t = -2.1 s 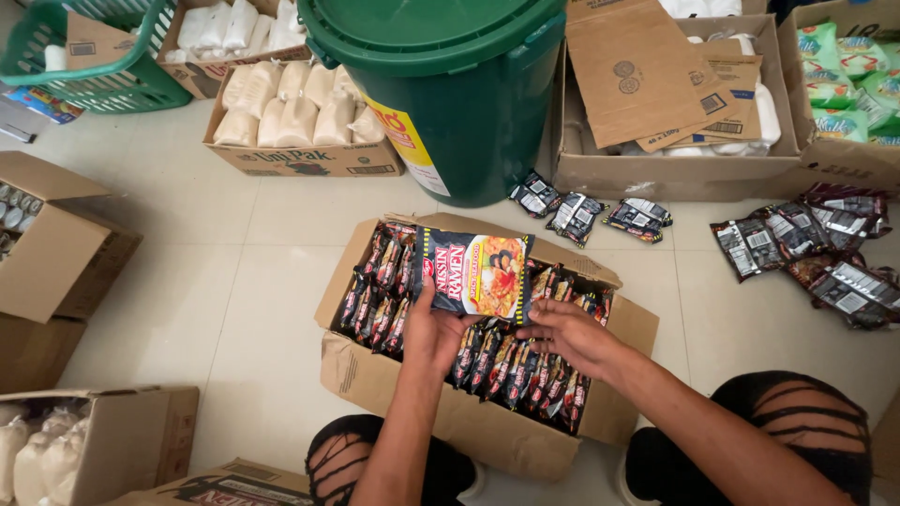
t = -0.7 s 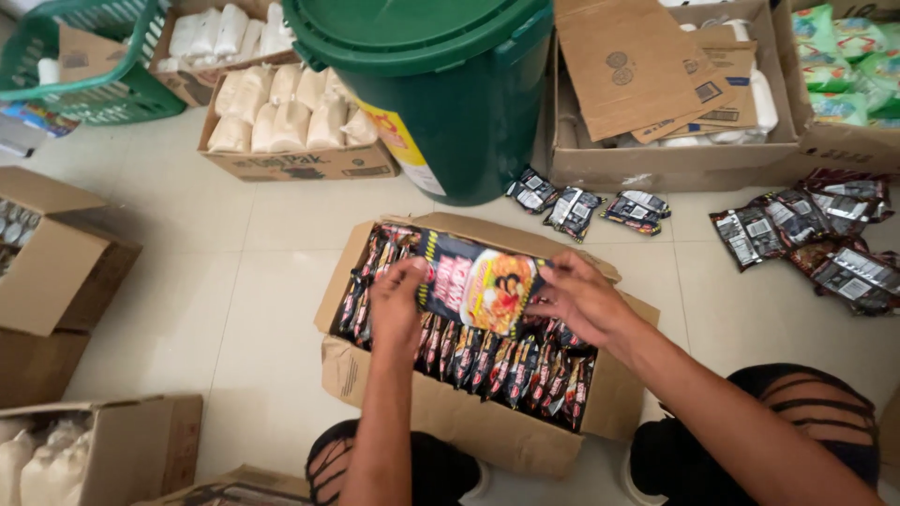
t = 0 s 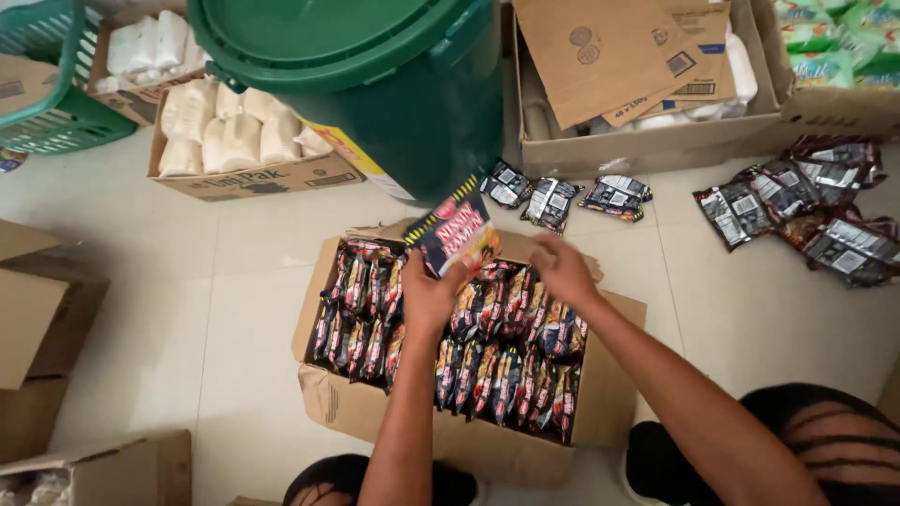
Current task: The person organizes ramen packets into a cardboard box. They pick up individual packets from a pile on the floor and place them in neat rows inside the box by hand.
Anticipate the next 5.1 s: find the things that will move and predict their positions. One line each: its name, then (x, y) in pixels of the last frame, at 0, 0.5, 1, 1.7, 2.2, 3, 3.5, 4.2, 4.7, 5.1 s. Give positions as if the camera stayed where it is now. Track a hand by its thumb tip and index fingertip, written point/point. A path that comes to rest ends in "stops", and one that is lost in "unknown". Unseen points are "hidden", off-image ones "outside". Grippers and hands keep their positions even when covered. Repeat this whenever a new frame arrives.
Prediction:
dark blue Nissin ramen packet: (453, 229) (510, 248) (559, 278) (569, 284) (566, 283) (542, 270) hidden hidden hidden hidden
open cardboard box of ramen packets: (457, 344) (457, 344) (457, 344) (457, 344) (457, 344) (457, 344) (436, 318) (533, 333) (531, 346) (562, 366)
left hand: (465, 260)/(453, 246) (505, 274)/(494, 248) (545, 286)/(555, 267) (550, 287)/(559, 277) (553, 290)/(552, 285) (382, 318)/(355, 324) (397, 366)/(389, 382) (479, 387)/(467, 393) (456, 334)/(442, 334) (507, 251)/(496, 242)
right hand: (531, 255)/(535, 238) (528, 314)/(536, 284) (528, 325)/(543, 296) (530, 326)/(550, 304) (531, 327)/(548, 305) (545, 329)/(577, 293) (541, 338)/(566, 347) (639, 349)/(673, 357) (635, 309)/(694, 321) (608, 264)/(615, 255)

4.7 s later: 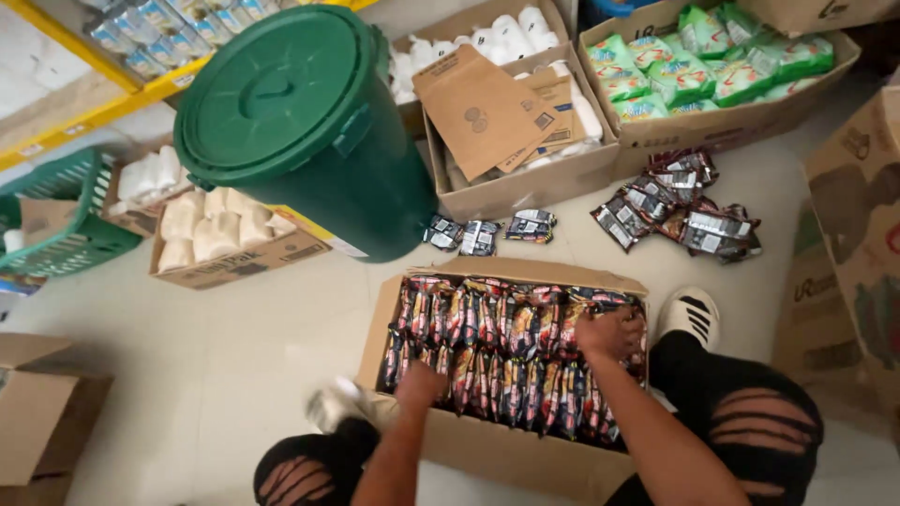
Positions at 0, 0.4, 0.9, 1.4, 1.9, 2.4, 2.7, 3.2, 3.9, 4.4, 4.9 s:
open cardboard box of ramen packets: (509, 365) (542, 375) (555, 385) stops
dark blue Nissin ramen packet: (478, 238) (478, 238) (515, 239) (530, 234) (531, 237) (509, 332) (498, 345) (503, 339) (508, 339) (493, 324) (480, 320)
left hand: (438, 363)/(427, 367) (471, 284)/(461, 279) (512, 268)/(492, 246) (530, 258)/(516, 241) (526, 271)/(520, 236) (483, 328)/(486, 320) (465, 340)/(469, 325) (457, 337)/(464, 343) (465, 337)/(472, 341) (464, 344)/(472, 343) (438, 333)/(446, 331)
right hand: (585, 313)/(636, 313) (559, 280)/(565, 272) (540, 261)/(539, 273) (544, 263)/(540, 266) (545, 247)/(551, 250) (558, 311)/(552, 293) (557, 321)/(548, 313) (568, 322)/(562, 325) (570, 314)/(560, 318) (554, 340)/(552, 317) (557, 345)/(555, 326)

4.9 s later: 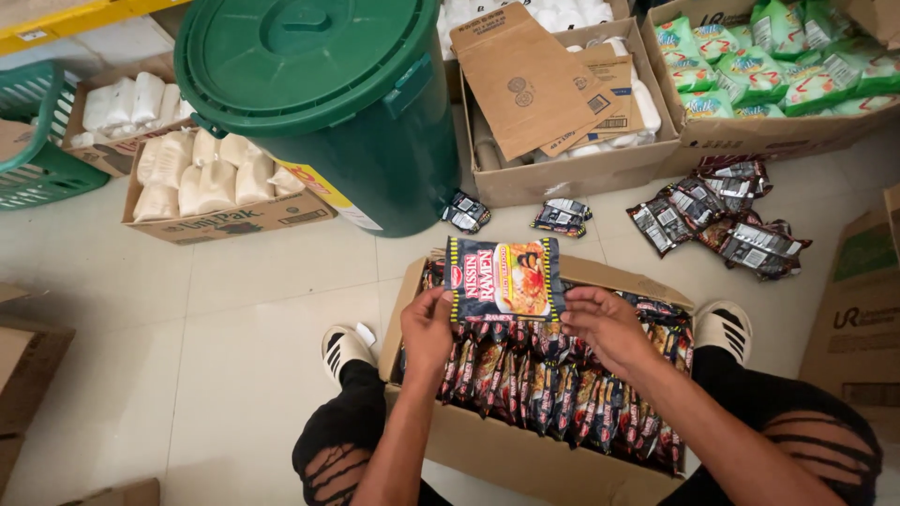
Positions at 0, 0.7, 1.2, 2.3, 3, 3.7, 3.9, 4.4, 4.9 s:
dark blue Nissin ramen packet: (503, 280) (396, 254) (395, 271) (396, 277) (401, 285) (413, 306) (431, 318) (445, 329) (431, 300)
left hand: (449, 294)/(457, 293) (409, 272)/(385, 252) (385, 297)/(377, 268) (388, 304)/(378, 271) (386, 312)/(382, 278) (390, 321)/(402, 292) (408, 331)/(422, 306) (430, 331)/(444, 315) (414, 314)/(419, 287)
right hand: (570, 315)/(568, 296) (459, 321)/(456, 304) (425, 346)/(426, 332) (405, 355)/(406, 326) (423, 360)/(416, 339) (435, 358)/(434, 337) (440, 369)/(436, 341) (434, 377)/(438, 344) (435, 375)/(433, 346)

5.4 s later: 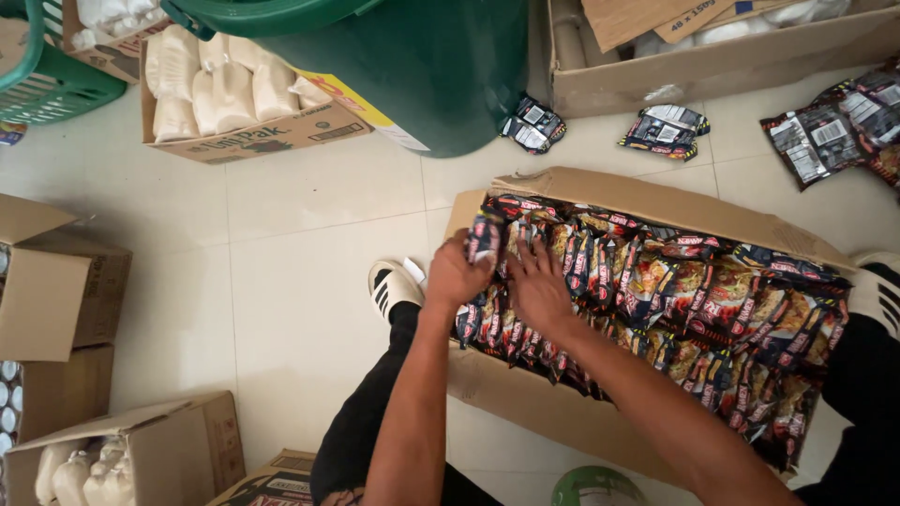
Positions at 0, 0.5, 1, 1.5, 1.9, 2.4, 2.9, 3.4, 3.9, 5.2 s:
dark blue Nissin ramen packet: (485, 240) (493, 241) (500, 236) (496, 242) (501, 238) (507, 244) hidden hidden hidden hidden
dark blue Nissin ramen packet: (664, 131) (664, 131) (664, 131) (664, 131) (664, 131) (664, 131) (664, 131) (664, 131) (664, 131) (702, 152)
left hand: (489, 257)/(473, 235) (496, 259)/(479, 239) (506, 252)/(487, 227) (495, 260)/(482, 234) (504, 254)/(487, 228) (504, 260)/(486, 234) (519, 244)/(490, 213) (524, 248)/(492, 219) (591, 155)/(578, 127) (695, 145)/(681, 152)
right hand: (513, 283)/(512, 251) (519, 283)/(513, 249) (520, 282)/(514, 248) (507, 225)/(501, 227) (535, 233)/(533, 219) (527, 271)/(525, 258) (528, 278)/(525, 261) (531, 273)/(527, 261) (672, 165)/(670, 156) (743, 108)/(732, 99)

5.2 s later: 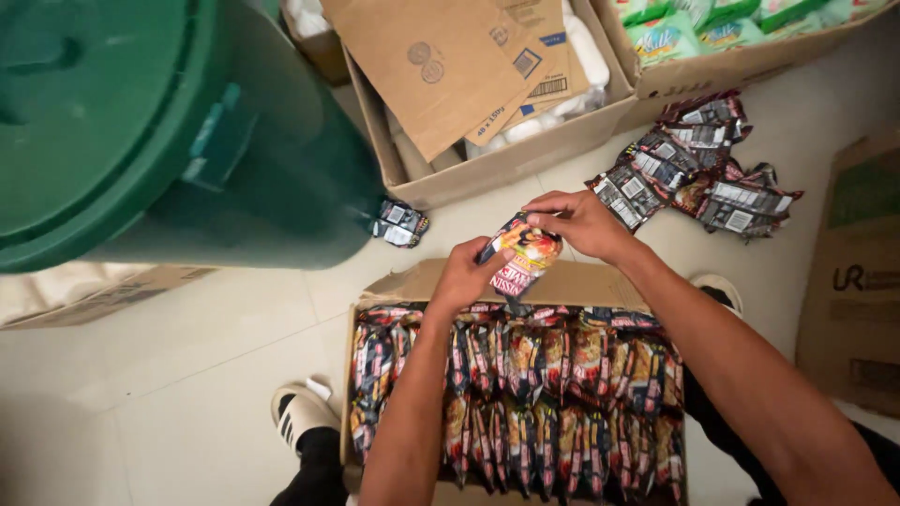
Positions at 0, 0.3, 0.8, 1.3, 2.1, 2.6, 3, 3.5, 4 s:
dark blue Nissin ramen packet: (520, 256) (514, 301) (494, 314) (487, 347) (510, 349) (507, 353) (504, 350) (501, 358) (506, 361)
left hand: (510, 254)/(506, 257) (495, 308)/(502, 309) (439, 336)/(448, 338) (481, 397)/(454, 352) (514, 389)/(489, 372) (513, 379)/(491, 374) (511, 375)/(487, 366) (479, 361)/(478, 358) (482, 355)/(477, 358)
right hand: (534, 220)/(526, 210) (526, 245)/(521, 246) (538, 274)/(532, 280) (517, 297)/(510, 303) (527, 371)/(533, 327) (525, 354)/(538, 342) (524, 371)/(533, 336) (497, 368)/(522, 337) (506, 375)/(522, 349)

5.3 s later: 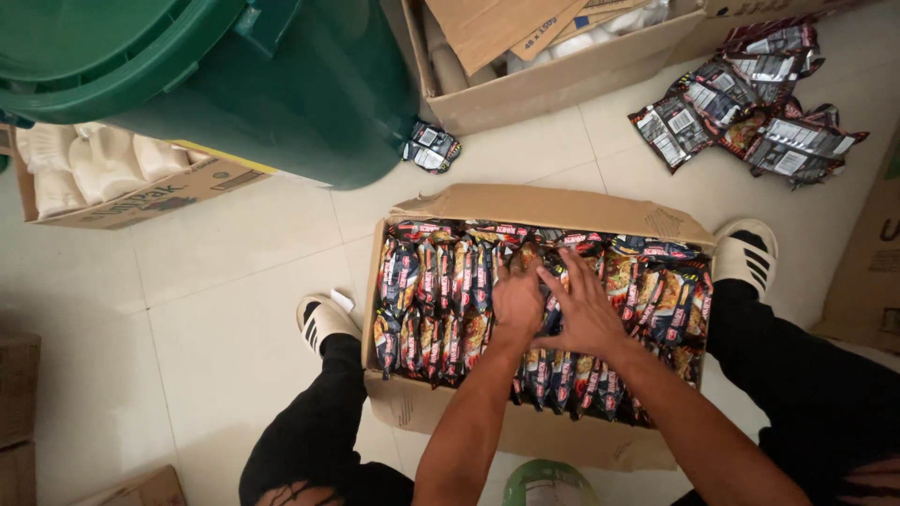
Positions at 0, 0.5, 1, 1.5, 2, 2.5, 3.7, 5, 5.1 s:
dark blue Nissin ramen packet: (539, 278) (540, 286) (540, 286) (548, 283) (551, 287) (555, 286) hidden hidden hidden
black and red ramen packet: (671, 131) (671, 131) (671, 131) (671, 131) (671, 131) (671, 131) (671, 131) (657, 126) (652, 130)
left hand: (536, 277)/(534, 265) (529, 269)/(519, 260) (526, 272)/(519, 258) (544, 293)/(524, 250) (543, 295)/(520, 266) (545, 291)/(534, 270) (568, 291)/(544, 254) (685, 130)/(657, 122) (683, 135)/(652, 129)
right hand: (531, 347)/(540, 266) (538, 342)/(549, 272) (539, 330)/(544, 269) (548, 327)/(555, 254) (570, 302)/(562, 284) (561, 295)/(560, 278) (571, 296)/(598, 258) (679, 164)/(693, 147) (659, 188)/(675, 162)

